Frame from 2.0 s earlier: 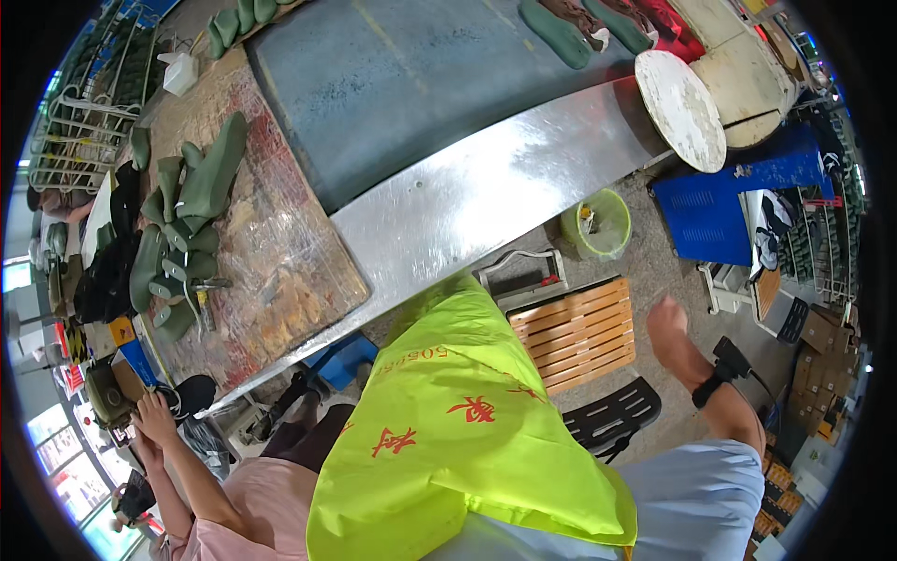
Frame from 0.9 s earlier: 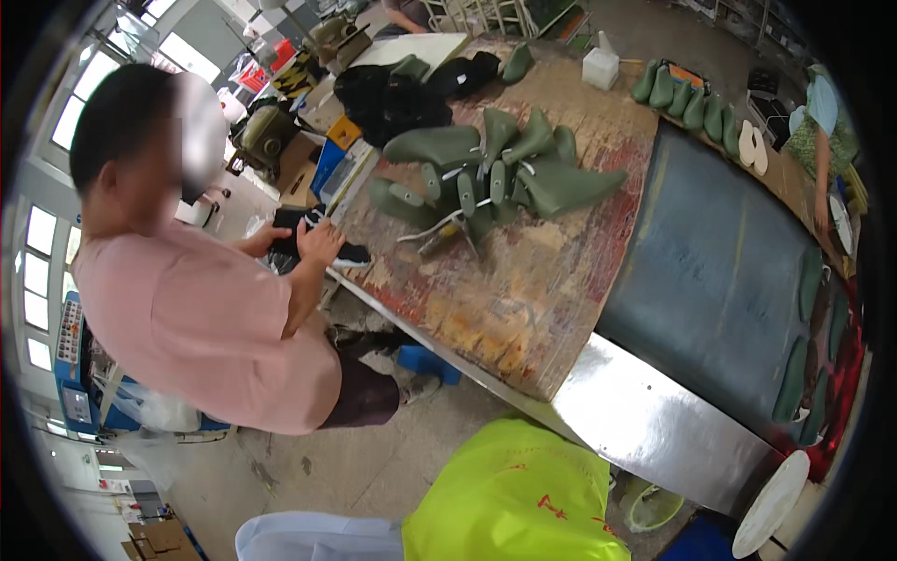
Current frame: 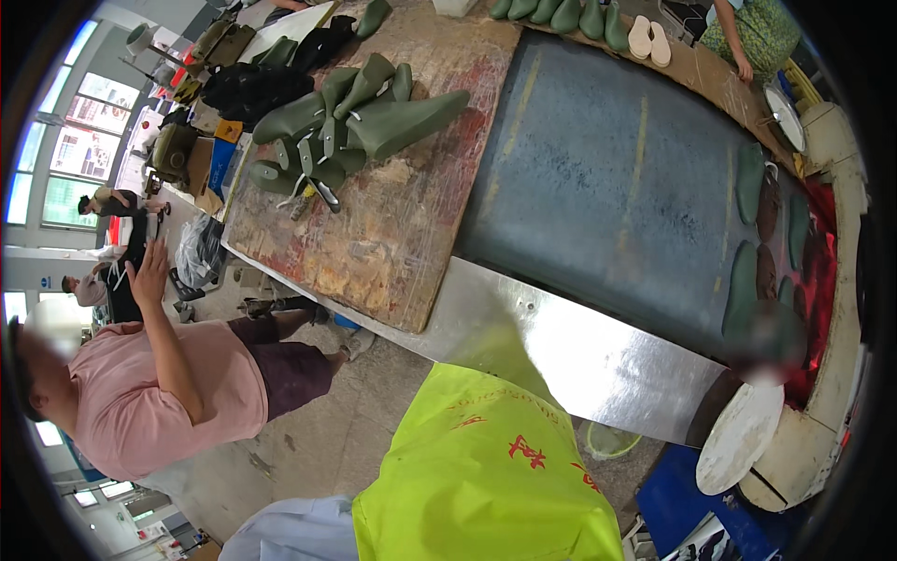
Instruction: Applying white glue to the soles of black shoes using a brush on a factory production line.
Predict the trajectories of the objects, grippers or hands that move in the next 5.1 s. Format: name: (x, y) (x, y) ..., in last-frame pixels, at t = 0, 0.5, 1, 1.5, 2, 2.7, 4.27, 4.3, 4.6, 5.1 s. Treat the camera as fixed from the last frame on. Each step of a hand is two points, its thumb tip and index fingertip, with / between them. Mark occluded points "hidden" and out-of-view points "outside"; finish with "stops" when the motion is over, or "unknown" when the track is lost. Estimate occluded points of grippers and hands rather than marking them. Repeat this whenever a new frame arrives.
round white worn lid: (740, 432) (740, 432) (740, 432) (740, 432) (740, 432) (740, 432) (740, 437) (740, 442) (764, 485) hidden
left hand: (215, 331)/(214, 327) (213, 346)/(213, 342) (239, 377)/(241, 374) (320, 338)/(323, 337) (382, 311)/(385, 313) (440, 300)/(440, 304) (536, 346)/(539, 332) (543, 345)/(544, 331) (627, 368)/(620, 353) (660, 373)/(656, 363)
right hand: (573, 424)/(575, 421) (549, 439)/(553, 433) (540, 454)/(545, 448) (556, 448)/(562, 442) (565, 466)/(571, 460) (517, 536)/(515, 524) (705, 463)/(703, 456) (706, 466)/(704, 459) (723, 520)/(728, 508) unknown

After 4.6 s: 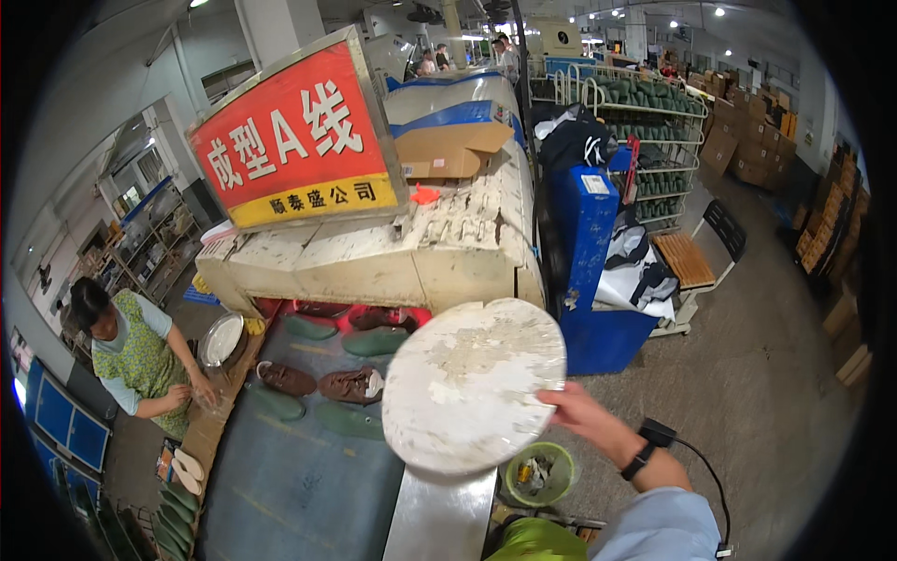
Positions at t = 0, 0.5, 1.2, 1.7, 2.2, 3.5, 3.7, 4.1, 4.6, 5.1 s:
round white worn lid: (474, 384) (674, 113) hidden hidden hidden hidden hidden hidden hidden hidden
metal bowl of white glue: hidden (470, 395) (470, 395) (474, 400) (471, 410) outside outside outside outside outside
left hand: outside (403, 547)/(403, 542) outside (436, 447)/(435, 446) (441, 462)/(434, 455) outside outside outside outside outside
right hand: (546, 393)/(536, 383) (735, 159)/(729, 153) (541, 154)/(534, 155) (540, 378)/(537, 383) (530, 405)/(527, 401) outside outside outside outside/(443, 553) (533, 515)/(531, 509)

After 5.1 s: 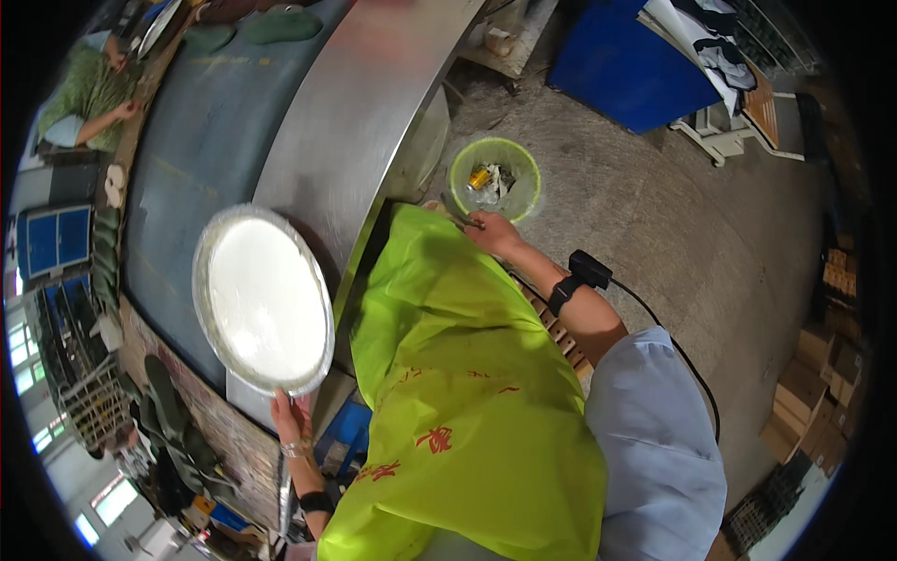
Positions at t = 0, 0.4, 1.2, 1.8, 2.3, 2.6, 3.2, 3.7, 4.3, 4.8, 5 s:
wooden-handled brush: hidden hidden hidden hidden hidden hidden hidden hidden hidden (562, 105) (573, 124)
left hand: (277, 390)/(278, 377) (306, 407)/(321, 400) (327, 414)/(340, 404) (325, 373)/(342, 367) (433, 192)/(387, 135) (420, 201)/(371, 145) (384, 187)/(375, 157) (382, 185)/(364, 153) (388, 201)/(359, 150) (381, 196)/(358, 141) (471, 245)/(467, 199)
right hand: (462, 230)/(466, 221) (448, 250)/(456, 245) (443, 261)/(444, 256) (502, 202)/(497, 202) (542, 135)/(538, 141) (529, 78)/(529, 74) (516, 61)/(518, 53) (522, 40)/(522, 41) (526, 51)/(526, 55) (579, 109)/(572, 110) (604, 137)/(593, 134)

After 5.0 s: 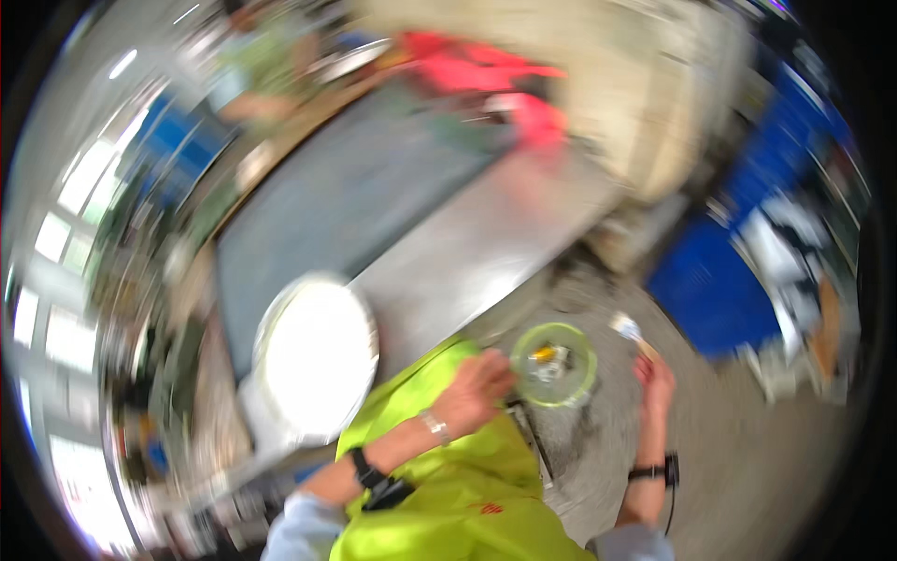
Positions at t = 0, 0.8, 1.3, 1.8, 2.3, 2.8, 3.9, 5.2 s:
wooden-handled brush: (635, 338) (350, 353) (347, 362) (345, 357) (353, 354) (322, 371) (300, 371) (309, 354)
left hand: (496, 412)/(511, 376) (381, 499)/(373, 472) (313, 415)/(336, 410) (328, 420)/(344, 416) (331, 427)/(350, 426) (309, 454)/(322, 450) (286, 419)/(298, 402) (314, 423)/(319, 402)
right hand: (655, 358)/(648, 352) (361, 345)/(362, 335) (353, 335)/(359, 340) (352, 338)/(360, 337) (358, 336)/(361, 332) (329, 362)/(331, 354) (299, 365)/(305, 359) (308, 349)/(314, 347)

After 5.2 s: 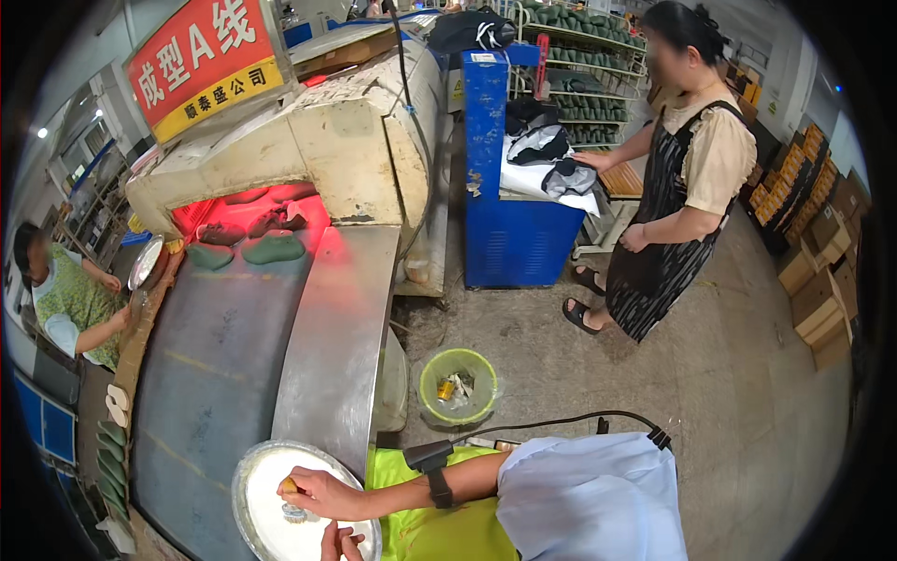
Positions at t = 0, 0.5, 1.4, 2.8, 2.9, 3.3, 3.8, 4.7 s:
wooden-handled brush: (292, 499) (312, 504) (300, 521) (293, 529) (292, 524) (286, 517) (304, 520) outside
left hand: (347, 538)/(333, 522) (399, 549)/(368, 529) outside/(337, 552) (293, 557)/(280, 549) (289, 546)/(277, 538) (293, 536)/(286, 530) (326, 547)/(314, 539) outside
right hand: (287, 495)/(290, 493) (306, 501)/(310, 496) (295, 519)/(293, 514) (310, 538)/(298, 537) (310, 536)/(298, 535) (302, 536)/(288, 531) (333, 530)/(306, 536) outside

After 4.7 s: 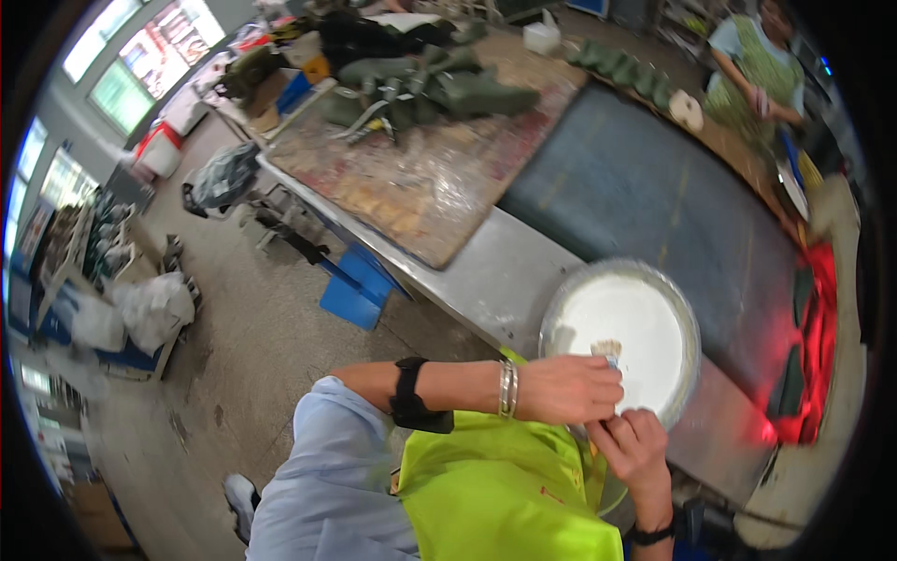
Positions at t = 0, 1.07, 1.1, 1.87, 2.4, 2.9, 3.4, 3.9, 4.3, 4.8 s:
wooden-handled brush: (611, 372) (621, 364) (621, 367) (610, 383) (659, 371) (648, 397) (640, 401) (633, 400) (632, 398) (631, 383)
left hand: (586, 417)/(593, 408) (606, 395)/(607, 389) (604, 391)/(606, 385) (584, 399)/(589, 391) (594, 367)/(595, 367) (526, 339)/(537, 331) (623, 417)/(642, 412) (613, 417)/(626, 415) (610, 416)/(620, 411) (600, 409)/(613, 404)
right hand: (602, 434)/(596, 419) (619, 420)/(614, 406) (619, 418)/(615, 402) (610, 407)/(619, 387) (652, 393)/(674, 377) (643, 421)/(659, 417) (629, 444)/(636, 433) (624, 449)/(624, 440) (625, 447)/(624, 437) (630, 438)/(632, 424)

